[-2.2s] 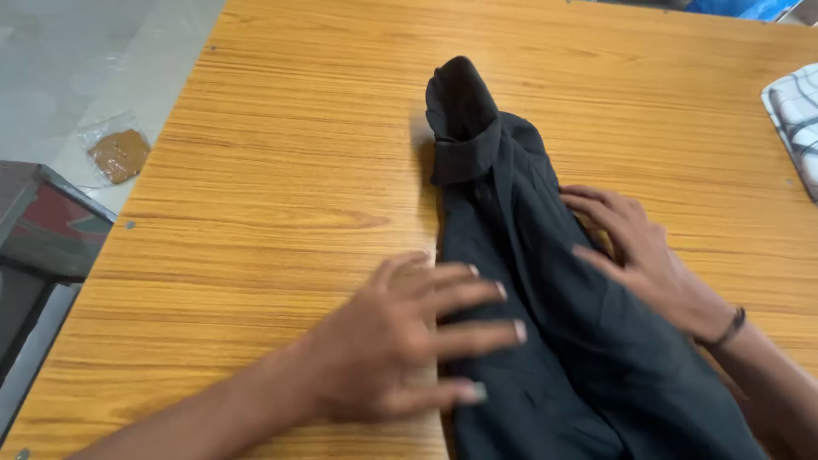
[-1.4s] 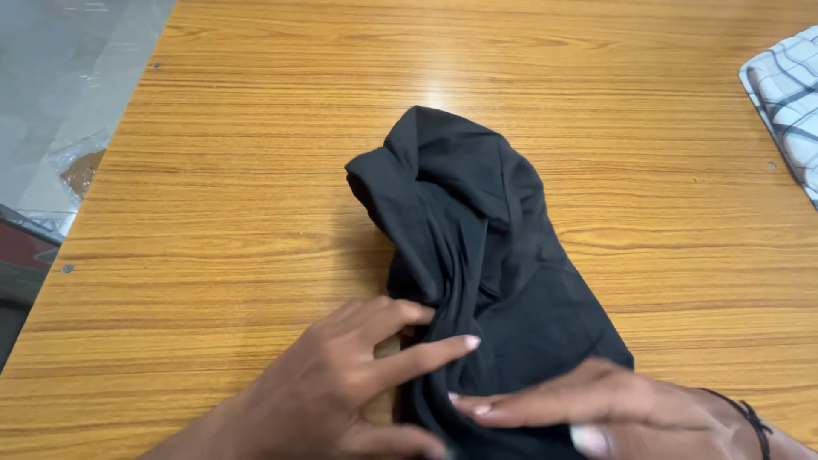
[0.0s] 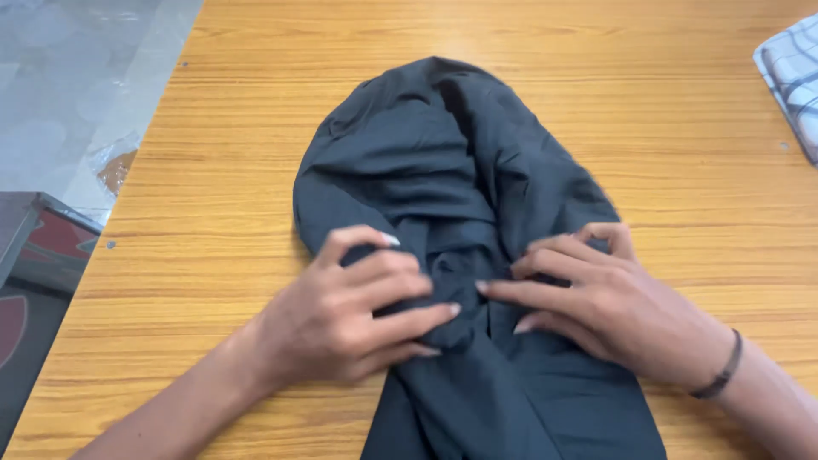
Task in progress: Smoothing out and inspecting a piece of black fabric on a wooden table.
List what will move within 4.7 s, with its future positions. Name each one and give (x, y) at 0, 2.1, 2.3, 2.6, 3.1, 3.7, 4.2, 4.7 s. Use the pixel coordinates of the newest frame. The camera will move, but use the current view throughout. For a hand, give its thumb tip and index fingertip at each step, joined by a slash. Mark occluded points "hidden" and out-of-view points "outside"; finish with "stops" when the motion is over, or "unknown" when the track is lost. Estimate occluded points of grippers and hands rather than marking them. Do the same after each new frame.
black long-sleeved shirt: (460, 256) (517, 230) (520, 233) (526, 251) (536, 259) (540, 247) (537, 233) (544, 234)
left hand: (414, 338)/(437, 301) (393, 55)/(396, 24) (456, 249)/(467, 169) (432, 379)/(435, 262) (431, 250)/(432, 177) (367, 127)/(375, 78) outside (565, 39)/(580, 4)

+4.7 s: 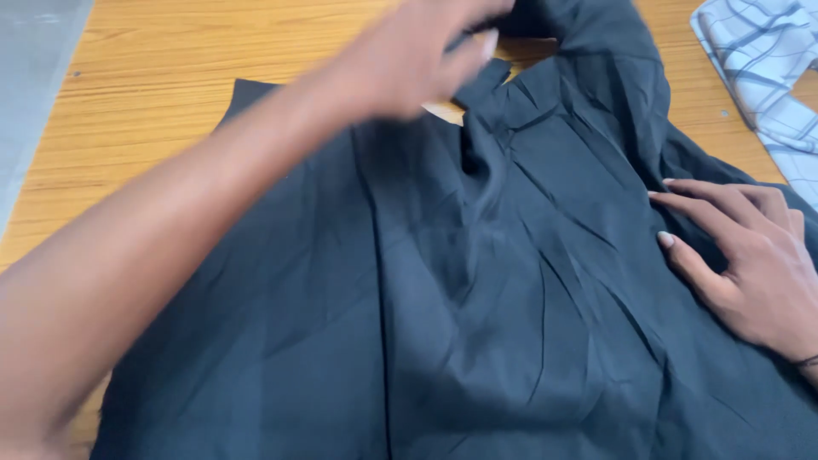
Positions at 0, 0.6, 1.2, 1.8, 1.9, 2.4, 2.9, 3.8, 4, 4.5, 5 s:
black long-sleeved shirt: (492, 262) (443, 280) (432, 236) (416, 253) (401, 259) (433, 237) (452, 243) (422, 236) stops
left hand: (488, 48)/(503, 5) (251, 142)/(232, 84) (309, 214)/(292, 149) (345, 302)/(327, 224) (393, 384)/(387, 287) (327, 375)/(316, 277) (208, 361)/(194, 274) (391, 324)/(390, 251) (399, 335)/(414, 287) stops
right hand: (664, 246)/(657, 200) (616, 194)/(616, 135) (589, 209)/(587, 145) (503, 271)/(509, 179) (473, 338)/(467, 238) (721, 286)/(739, 219) (767, 296)/(783, 246) (518, 314)/(483, 239) (525, 305)/(493, 238) (544, 285)/(523, 250) (532, 312)/(499, 235)

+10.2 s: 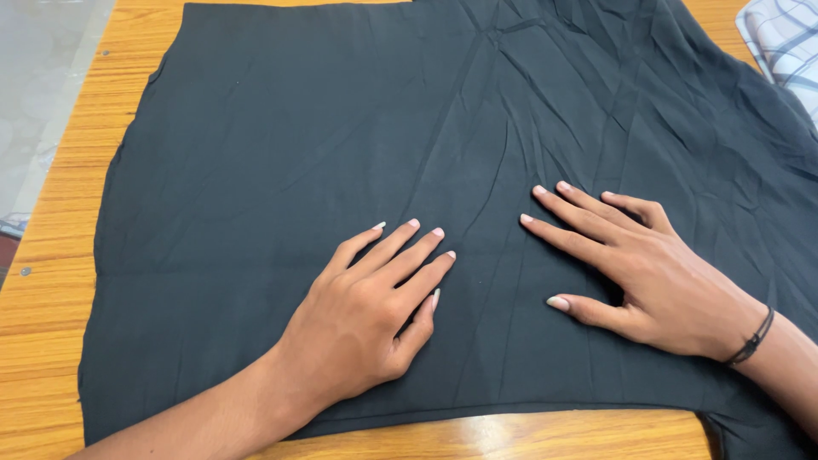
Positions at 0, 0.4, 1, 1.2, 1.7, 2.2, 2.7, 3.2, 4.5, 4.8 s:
black long-sleeved shirt: (463, 207) (463, 207) (466, 203) (467, 190) (464, 190) (462, 196) (471, 208) stops
left hand: (431, 302)/(445, 257) (432, 300)/(438, 232) (413, 283)/(404, 197) (341, 209)/(324, 139) (293, 178)/(272, 119) (264, 196)/(250, 132) (310, 233)/(308, 171) (322, 253)/(331, 180) (299, 232)/(305, 165) (298, 233)/(305, 166)
right hand: (558, 302)/(529, 216) (557, 301)/(535, 205) (576, 268)/(573, 173) (602, 238)/(606, 153) (655, 186)/(679, 120) (647, 194)/(672, 127) (613, 275)/(596, 207) (596, 276)/(588, 187) (617, 249)/(629, 170) (617, 251)/(629, 170)

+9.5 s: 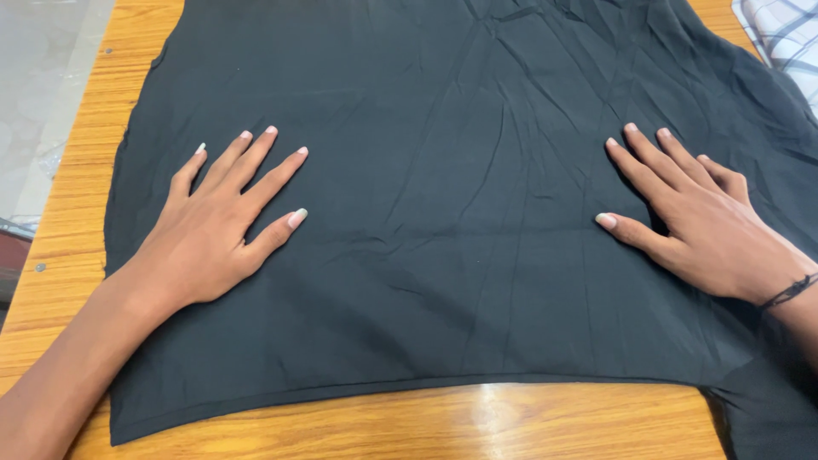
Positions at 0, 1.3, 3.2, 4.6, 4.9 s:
left hand: (293, 219)/(297, 154) (307, 219)/(286, 138) (418, 324)/(434, 231) (261, 180)/(245, 125) (364, 258)/(365, 185)
right hand: (607, 225)/(617, 149) (611, 208)/(638, 124) unknown

